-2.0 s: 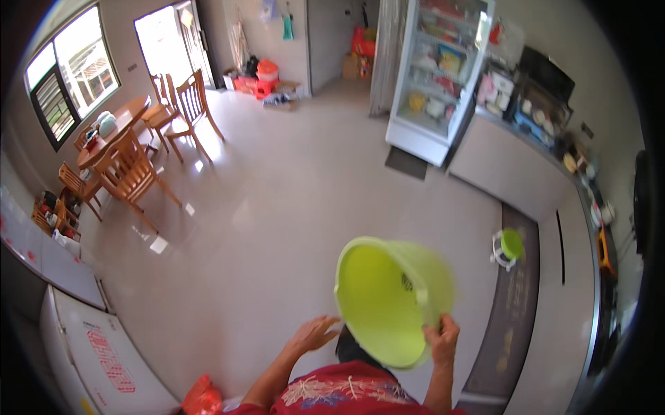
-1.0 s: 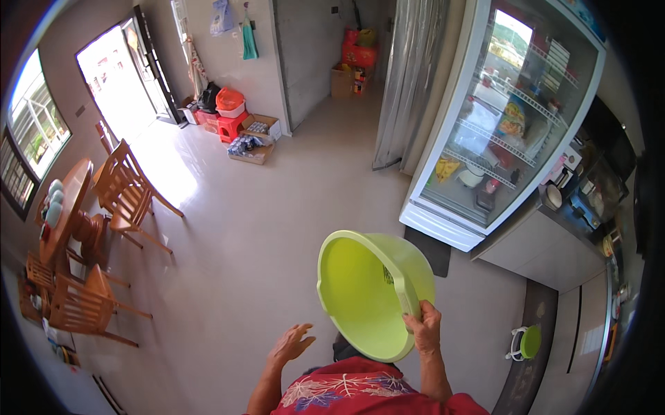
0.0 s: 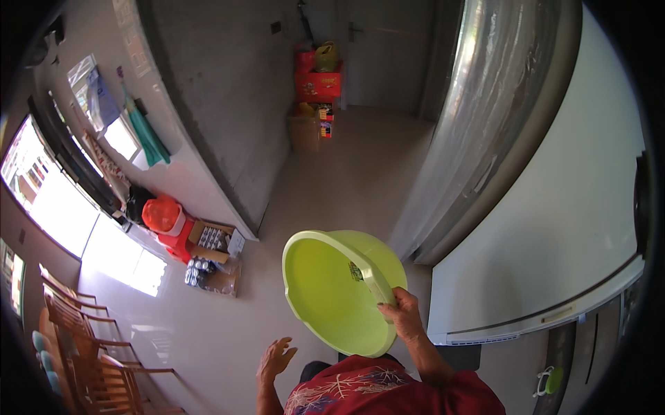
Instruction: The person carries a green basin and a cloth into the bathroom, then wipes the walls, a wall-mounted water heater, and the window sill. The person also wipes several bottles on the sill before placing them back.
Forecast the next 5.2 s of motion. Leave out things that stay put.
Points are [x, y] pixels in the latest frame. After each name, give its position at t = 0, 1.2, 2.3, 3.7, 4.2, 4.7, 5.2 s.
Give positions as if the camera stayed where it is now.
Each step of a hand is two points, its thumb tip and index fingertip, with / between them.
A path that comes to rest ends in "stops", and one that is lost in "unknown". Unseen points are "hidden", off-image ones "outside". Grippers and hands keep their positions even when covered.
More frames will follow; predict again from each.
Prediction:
green plastic basin: [345, 293] [389, 93] [467, 80] [522, 88] [535, 92] [551, 102] [564, 112]
left hand: [296, 350]/[289, 340] [296, 160]/[296, 162] [396, 102]/[394, 103] [498, 102]/[497, 104] [497, 98]/[496, 98] [529, 110]/[528, 111] [538, 116]/[538, 116]
right hand: [379, 305]/[379, 298] [396, 100]/[398, 101] [469, 83]/[472, 84] [524, 91]/[525, 92] [537, 94]/[538, 96] [551, 103]/[552, 105] [565, 113]/[565, 114]

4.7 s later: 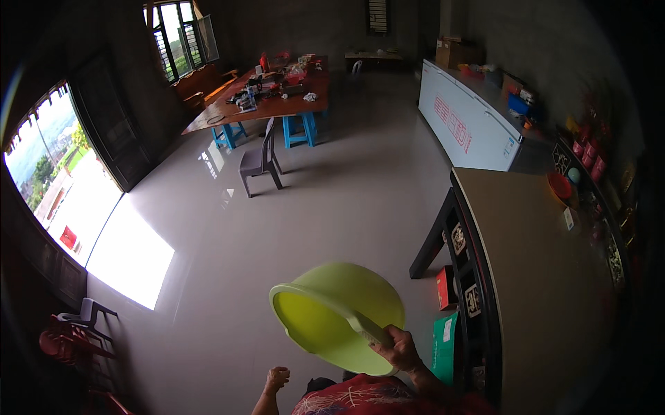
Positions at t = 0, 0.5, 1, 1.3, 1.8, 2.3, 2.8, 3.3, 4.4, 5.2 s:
green plastic basin: [338, 316] [340, 179] [356, 117] [363, 101] [373, 86] [374, 73] [380, 65] [385, 60] [385, 53] [356, 50]
left hand: [289, 372]/[288, 370] [272, 276]/[273, 278] [309, 200]/[307, 204] [298, 186]/[298, 189] [357, 122]/[357, 125] [340, 122]/[339, 123] [360, 95]/[359, 97] [363, 92]/[362, 94] [376, 69]/[376, 70] [355, 67]/[355, 69]
right hand: [372, 344]/[378, 340] [360, 191]/[366, 191] [369, 125]/[372, 124] [373, 105]/[375, 104] [380, 88]/[382, 87] [382, 73]/[383, 73] [386, 66]/[388, 65] [390, 60]/[391, 60] [387, 52]/[388, 52] [360, 49]/[360, 48]

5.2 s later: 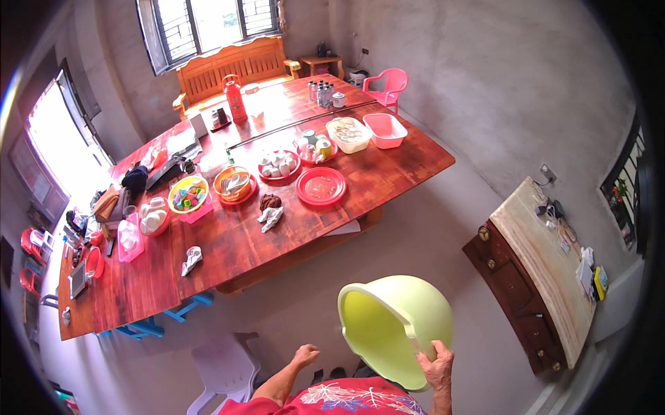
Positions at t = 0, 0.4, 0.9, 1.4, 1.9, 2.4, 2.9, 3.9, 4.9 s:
green plastic basin: [396, 330] [419, 238] [402, 220] [395, 205] [431, 240] [480, 356] outside hidden hidden
brown cloth: [270, 201] [270, 201] [272, 197] [265, 202] [351, 180] [477, 281] [544, 381] hidden hidden
left hand: [318, 353]/[318, 352] [311, 274]/[309, 273] [274, 212]/[267, 208] [260, 210]/[254, 206] [344, 188]/[344, 184] [468, 274]/[468, 273] [534, 377]/[530, 378] unknown
right hand: [419, 354]/[427, 348] [432, 257]/[438, 254] [415, 224]/[423, 225] [404, 211]/[412, 211] [432, 257]/[443, 259] [468, 366]/[468, 375] outside unknown

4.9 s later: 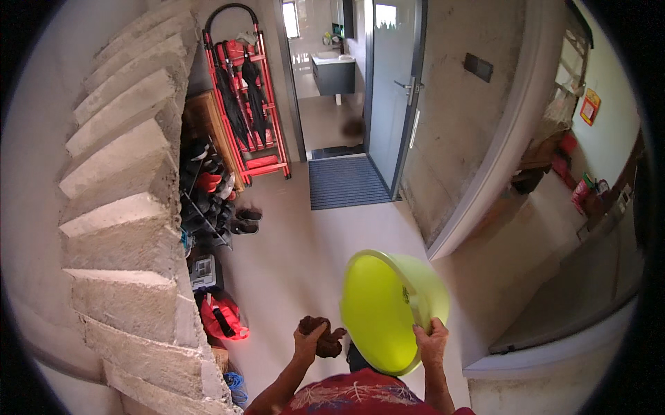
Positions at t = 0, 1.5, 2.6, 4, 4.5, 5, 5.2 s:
green plastic basin: [394, 310] [337, 91] [330, 86] [328, 100] [330, 107] [329, 106] [322, 90]
brown cloth: [322, 337] [306, 131] [302, 101] [318, 107] stops
left hand: [325, 328]/[321, 325] [302, 127]/[302, 129] [298, 100]/[296, 101] [319, 106]/[316, 109] [319, 105]/[316, 110] [318, 104]/[316, 109] [317, 101]/[314, 105]
right hand: [416, 332]/[420, 330] [345, 92]/[347, 93] [341, 87]/[341, 88] [339, 103]/[339, 106] [340, 115]/[342, 119] [337, 118]/[339, 119] [318, 105]/[318, 108]

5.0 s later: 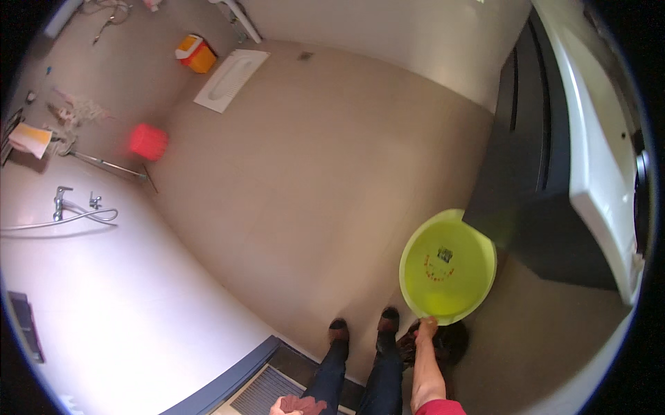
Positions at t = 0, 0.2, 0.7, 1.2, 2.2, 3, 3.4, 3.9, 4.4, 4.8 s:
brown cloth: [301, 405] [314, 393] [305, 366] [196, 180] outside outside outside outside outside outside
left hand: [303, 408]/[297, 397] [312, 398]/[306, 385] [273, 380]/[267, 360] [150, 192]/[161, 189] [165, 5]/[180, 5] [184, 1]/[192, 7] outside outside outside outside
right hand: [421, 319]/[428, 315] [359, 344]/[355, 340] [339, 326]/[340, 324] [243, 114]/[243, 126] outside outside outside outside outside outside

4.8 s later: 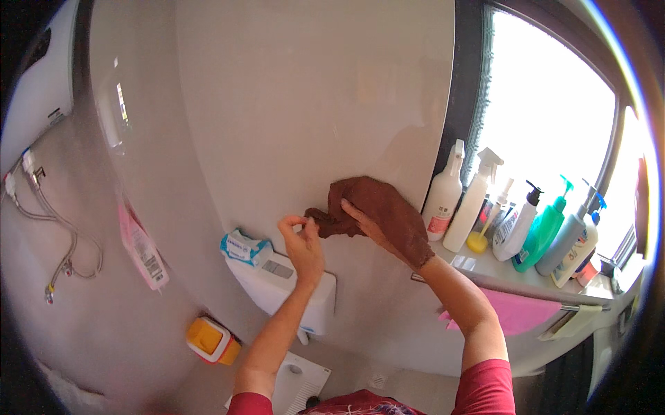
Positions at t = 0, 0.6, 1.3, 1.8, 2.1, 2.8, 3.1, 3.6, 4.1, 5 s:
brown cloth: [374, 215] [338, 165] [290, 99] [315, 228] [253, 121] [231, 145] [330, 85] [237, 101] [378, 97] [274, 108]
left hand: [316, 220]/[306, 211] [344, 214]/[311, 184] [312, 175]/[279, 145] [218, 230]/[202, 216] [179, 213]/[165, 191] [178, 215]/[166, 195] [179, 212]/[168, 193] [179, 212]/[168, 193] [174, 208]/[162, 191] [174, 212]/[166, 198]
right hand: [355, 215]/[343, 193] [317, 172]/[307, 143] [271, 109]/[261, 72] [293, 226]/[296, 224] [241, 126]/[228, 109] [204, 149]/[208, 139] [322, 82]/[323, 57] [206, 92]/[215, 87] [353, 89]/[363, 74] [262, 102]/[255, 75]

